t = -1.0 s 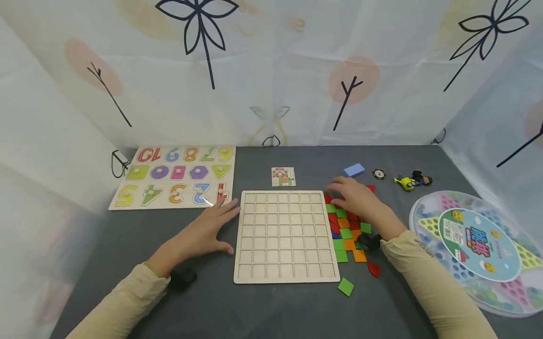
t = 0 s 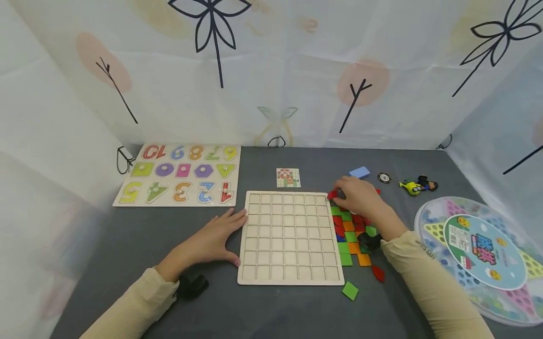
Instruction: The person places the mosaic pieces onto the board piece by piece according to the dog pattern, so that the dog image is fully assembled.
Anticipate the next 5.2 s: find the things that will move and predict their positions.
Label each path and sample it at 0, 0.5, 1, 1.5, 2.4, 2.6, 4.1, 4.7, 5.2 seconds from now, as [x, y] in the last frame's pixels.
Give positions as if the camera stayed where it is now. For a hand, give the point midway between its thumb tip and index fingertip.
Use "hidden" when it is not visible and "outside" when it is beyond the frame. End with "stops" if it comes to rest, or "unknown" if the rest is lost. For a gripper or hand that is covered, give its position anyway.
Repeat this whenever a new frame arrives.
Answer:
red quarter-circle tile: [333, 195] [288, 195] [267, 196] stops
orange square tile: hidden [369, 207] [369, 207] [369, 207] [367, 204] [367, 204] [276, 199] stops
right hand: [329, 198] [286, 199] [266, 199] [262, 201] [362, 204] [363, 206] [272, 200] [272, 202] [333, 195]

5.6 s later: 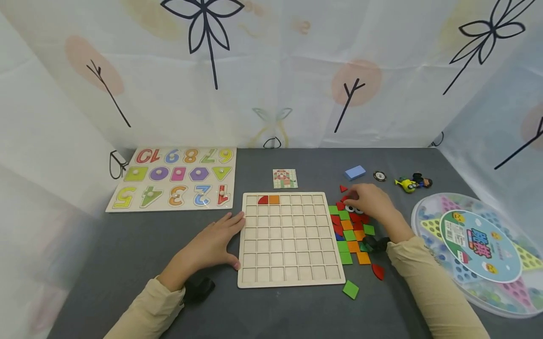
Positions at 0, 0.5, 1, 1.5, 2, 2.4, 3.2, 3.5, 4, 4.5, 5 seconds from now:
red quarter-circle tile: [370, 190] [370, 190] [370, 190] [369, 188] [295, 192] [285, 195] stops
red quarter-circle tile: [346, 200] [346, 200] [346, 200] [346, 200] [346, 200] [346, 200] [346, 200] [346, 200] [345, 197] [347, 197] [335, 191]
right hand: [343, 201] [341, 197] [369, 191] [362, 191] [287, 197] [278, 199] [331, 193] [343, 199] [344, 197] [345, 195] [333, 193]

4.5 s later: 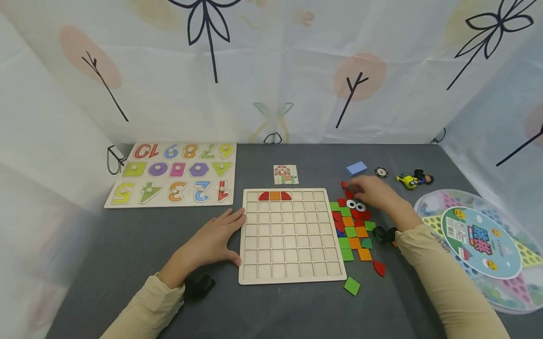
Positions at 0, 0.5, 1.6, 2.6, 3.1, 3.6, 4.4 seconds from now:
red quarter-circle tile: [349, 194] [337, 188] [251, 206] stops
green square tile: [334, 206] [334, 206] [334, 206] [334, 206] [336, 204] [273, 205] [251, 217]
right hand: [347, 192] [334, 190] [252, 205] [334, 206] [334, 207] [274, 207] [263, 210]

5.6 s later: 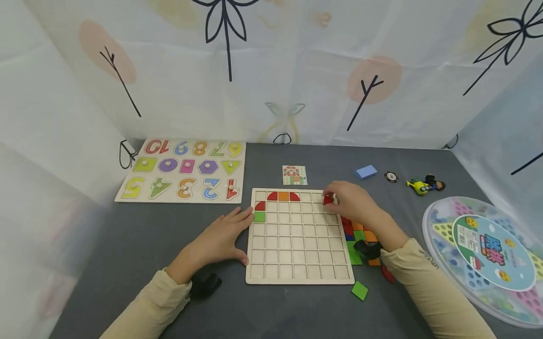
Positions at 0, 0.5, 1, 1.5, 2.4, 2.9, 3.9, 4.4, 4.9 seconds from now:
red quarter-circle tile: [327, 200] [257, 227] stops
round eye tile: [361, 206] [361, 206] [361, 206] [361, 206] [360, 205] [303, 197] [272, 206] stops
right hand: [319, 205] [252, 227] [250, 229] [316, 198] [353, 204] [294, 202] [272, 205] [347, 186] [347, 190]

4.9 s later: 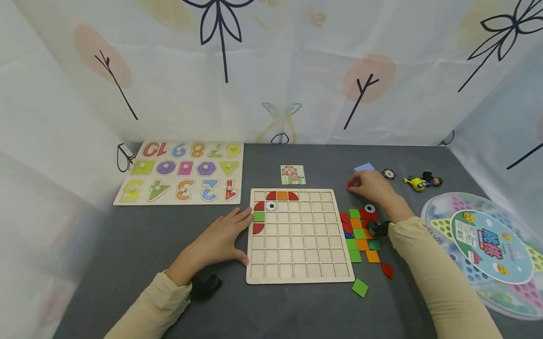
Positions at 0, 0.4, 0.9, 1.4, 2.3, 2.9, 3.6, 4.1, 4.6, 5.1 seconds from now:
small red triangle tile: [352, 185] [297, 200] [282, 205] stops
round eye tile: [370, 208] [370, 208] [370, 208] [363, 205] [351, 199] [294, 204] stops
right hand: [345, 188] [291, 204] [276, 210] [335, 195] [344, 201] [287, 207] [287, 209] [345, 199] [342, 218] [342, 219]

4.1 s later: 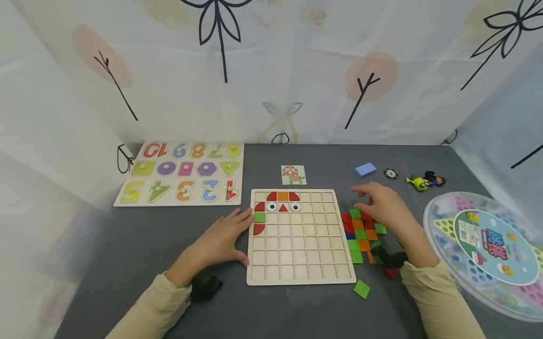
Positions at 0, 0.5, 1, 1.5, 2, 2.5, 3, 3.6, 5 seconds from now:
red quarter-circle tile: [346, 218] [346, 218] [346, 216] [349, 214] [348, 209] [337, 202] [272, 217] stops
red quarter-circle tile: [349, 228] [349, 228] [349, 228] [349, 228] [349, 228] [349, 228] [349, 228] hidden [338, 213]
right hand: [346, 199] [343, 218] [343, 220] [344, 213] [342, 212] [330, 208] [269, 220] [282, 211] [334, 219]

